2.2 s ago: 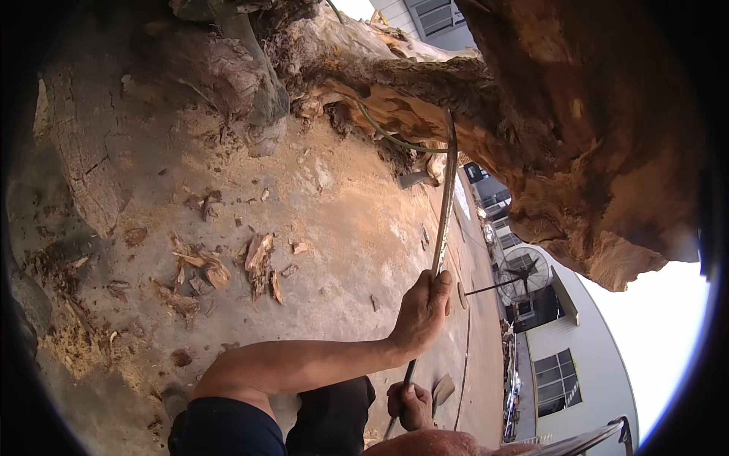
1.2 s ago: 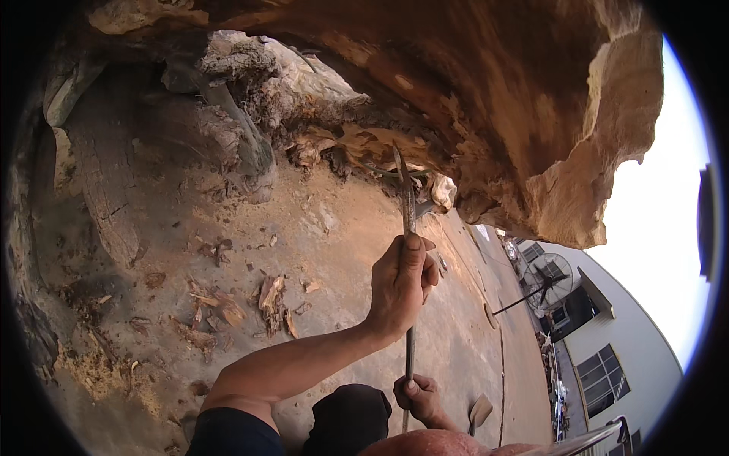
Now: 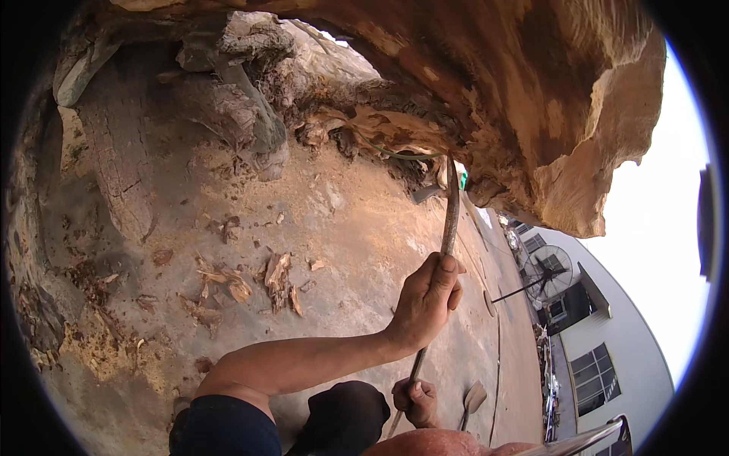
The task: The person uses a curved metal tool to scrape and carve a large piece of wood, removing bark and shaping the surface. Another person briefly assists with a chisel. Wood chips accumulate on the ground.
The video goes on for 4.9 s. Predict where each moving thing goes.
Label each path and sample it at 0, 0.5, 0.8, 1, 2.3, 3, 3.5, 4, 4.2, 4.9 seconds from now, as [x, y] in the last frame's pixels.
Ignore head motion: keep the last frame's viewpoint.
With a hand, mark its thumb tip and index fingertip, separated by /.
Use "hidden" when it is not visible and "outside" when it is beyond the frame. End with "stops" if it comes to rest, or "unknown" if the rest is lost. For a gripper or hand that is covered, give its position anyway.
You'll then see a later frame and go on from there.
long curved metal scraping chisel: [448, 246] [466, 255] [447, 243] [440, 238] [449, 237] [457, 224] [457, 223] [454, 224] [456, 229] [439, 232]
left hand: [449, 257]/[462, 274] [459, 260]/[476, 281] [448, 250]/[454, 270] [445, 245]/[436, 271] [453, 245]/[439, 269] [463, 234]/[463, 257] [469, 234]/[472, 253] [467, 239]/[473, 255] [466, 244]/[466, 263] [449, 242]/[430, 265]
right hand: [417, 384]/[396, 391] [421, 398]/[397, 405] [388, 381]/[364, 388] [369, 371]/[349, 382] [381, 372]/[358, 380] [420, 367]/[398, 375] [433, 364]/[412, 376] [440, 367]/[421, 379] [427, 374]/[405, 383] [372, 363]/[350, 373]

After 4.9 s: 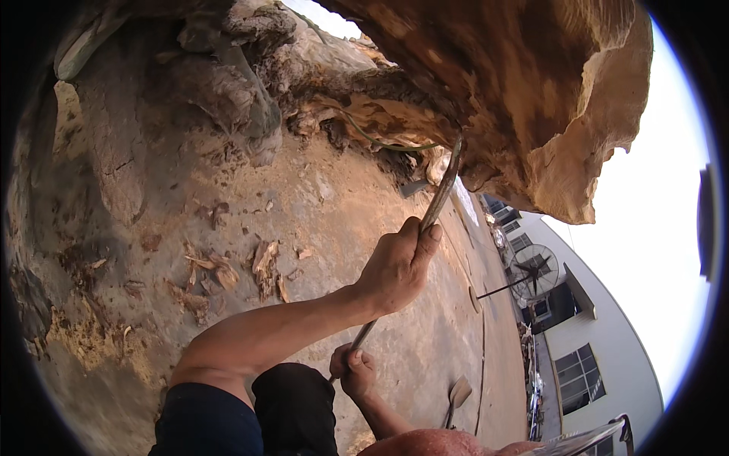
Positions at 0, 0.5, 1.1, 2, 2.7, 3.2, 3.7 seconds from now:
long curved metal scraping chisel: [429, 220] [453, 224] [454, 217] [450, 240] [451, 229] [448, 225] [450, 235]
left hand: [440, 228]/[421, 251] [466, 230]/[466, 249] [476, 219]/[469, 238] [461, 257]/[447, 271] [467, 244]/[451, 253] [465, 235]/[455, 246] [466, 253]/[456, 260]
right hand: [361, 352]/[338, 362] [423, 360]/[402, 371] [445, 353]/[429, 368] [407, 380]/[386, 388] [422, 366]/[402, 379] [434, 357]/[416, 372] [428, 363]/[409, 376]

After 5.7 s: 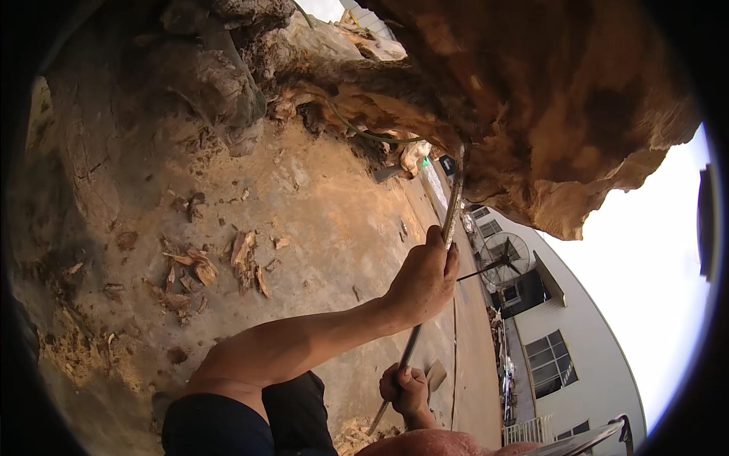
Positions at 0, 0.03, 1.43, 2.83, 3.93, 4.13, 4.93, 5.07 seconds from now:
long curved metal scraping chisel: [449, 231] [447, 231] [437, 236] [426, 240] [431, 224] [432, 220] [435, 211] [426, 225]
left hand: [453, 260]/[440, 261] [454, 260]/[442, 261] [438, 240]/[443, 263] [446, 214]/[448, 229] [442, 195]/[440, 200] [434, 162]/[413, 132] [449, 223]/[442, 231] [442, 215]/[446, 235]
right hand: [411, 367]/[388, 380] [413, 367]/[391, 380] [366, 379]/[342, 393] [410, 307]/[391, 316] [431, 288]/[423, 301] [431, 283]/[424, 295] [426, 305]/[418, 318] [405, 320]/[395, 335]

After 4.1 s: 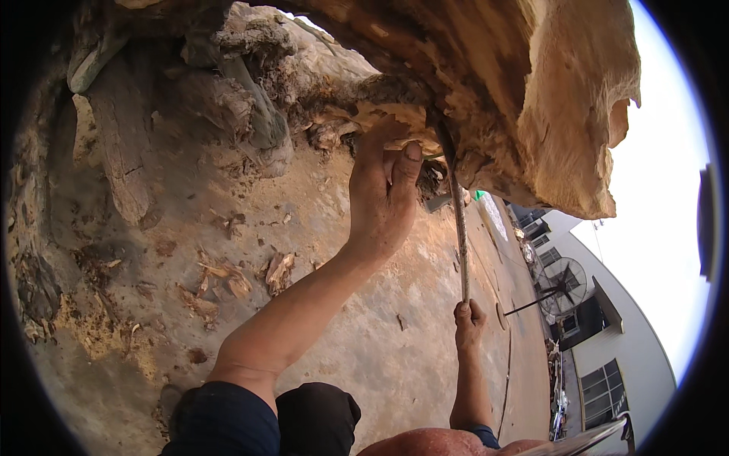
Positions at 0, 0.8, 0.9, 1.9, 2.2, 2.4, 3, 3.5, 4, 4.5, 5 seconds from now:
long curved metal scraping chisel: [462, 234] [455, 218] [444, 233] [437, 228] [455, 239] [456, 246] [440, 248] [439, 288] [450, 280] [445, 285] [448, 285]
left hand: [420, 148]/[403, 124] [460, 223]/[459, 237] [448, 213]/[460, 240] [451, 238]/[447, 249] [463, 251]/[459, 265] [465, 257]/[458, 273] [451, 255]/[431, 273] [465, 253]/[440, 263] [469, 248]/[449, 255] [465, 247]/[446, 254] [463, 260]/[444, 257]
right hand: [461, 303]/[456, 317] [452, 326]/[445, 341] [426, 341]/[418, 358] [418, 363]/[417, 381] [419, 381]/[412, 395] [413, 388]/[407, 401] [374, 409]/[363, 423] [388, 407]/[374, 422] [417, 386]/[402, 400] [402, 395]/[389, 409] [392, 409]/[374, 421]

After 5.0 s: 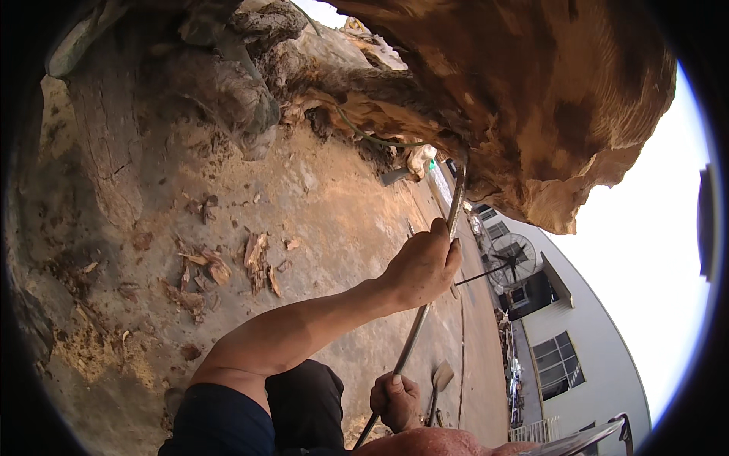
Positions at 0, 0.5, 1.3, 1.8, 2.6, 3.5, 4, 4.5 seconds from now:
long curved metal scraping chisel: [439, 268] [439, 284] [430, 288] [436, 263] [410, 246] [404, 256] [443, 309] [463, 301]
left hand: [454, 249]/[438, 246] [454, 229]/[445, 226] [451, 235]/[438, 225] [455, 218]/[436, 214] [436, 209]/[437, 222] [417, 194]/[417, 196] [483, 219]/[487, 240] [488, 207]/[496, 230]
right hand: [397, 374]/[379, 387] [424, 333]/[414, 347] [413, 342]/[399, 355] [420, 309]/[413, 323] [396, 304]/[383, 319] [417, 321]/[411, 337] [416, 377]/[398, 390] [446, 370]/[435, 389]

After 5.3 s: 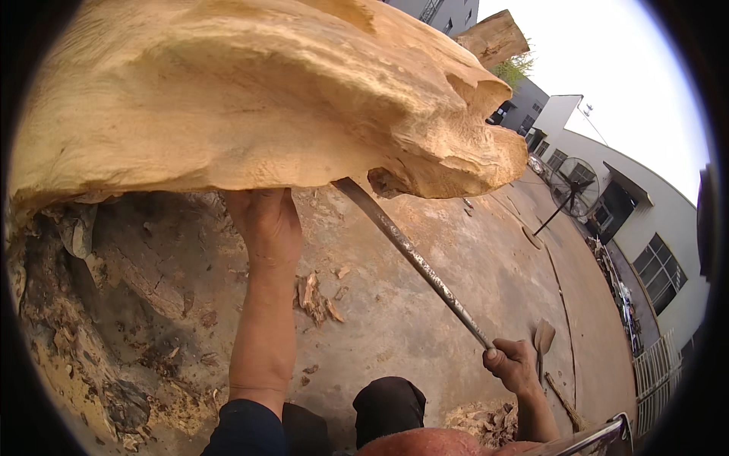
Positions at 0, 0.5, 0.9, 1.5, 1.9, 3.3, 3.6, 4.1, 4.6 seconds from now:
long curved metal scraping chisel: [421, 266] [399, 277] [408, 256] [471, 289] [466, 308] [487, 277] [479, 269] [455, 298] [475, 285]
left hand: [262, 170]/[247, 133] [266, 165]/[246, 143] [275, 171]/[267, 147] [399, 208]/[422, 222] [402, 219]/[427, 235] [421, 197]/[433, 236] [396, 182]/[412, 214] [382, 225]/[395, 248] [402, 190]/[417, 238]
right hand: [486, 348]/[492, 364] [479, 356]/[487, 371] [486, 339]/[495, 355] [519, 361]/[521, 352] [536, 381]/[526, 339] unknown

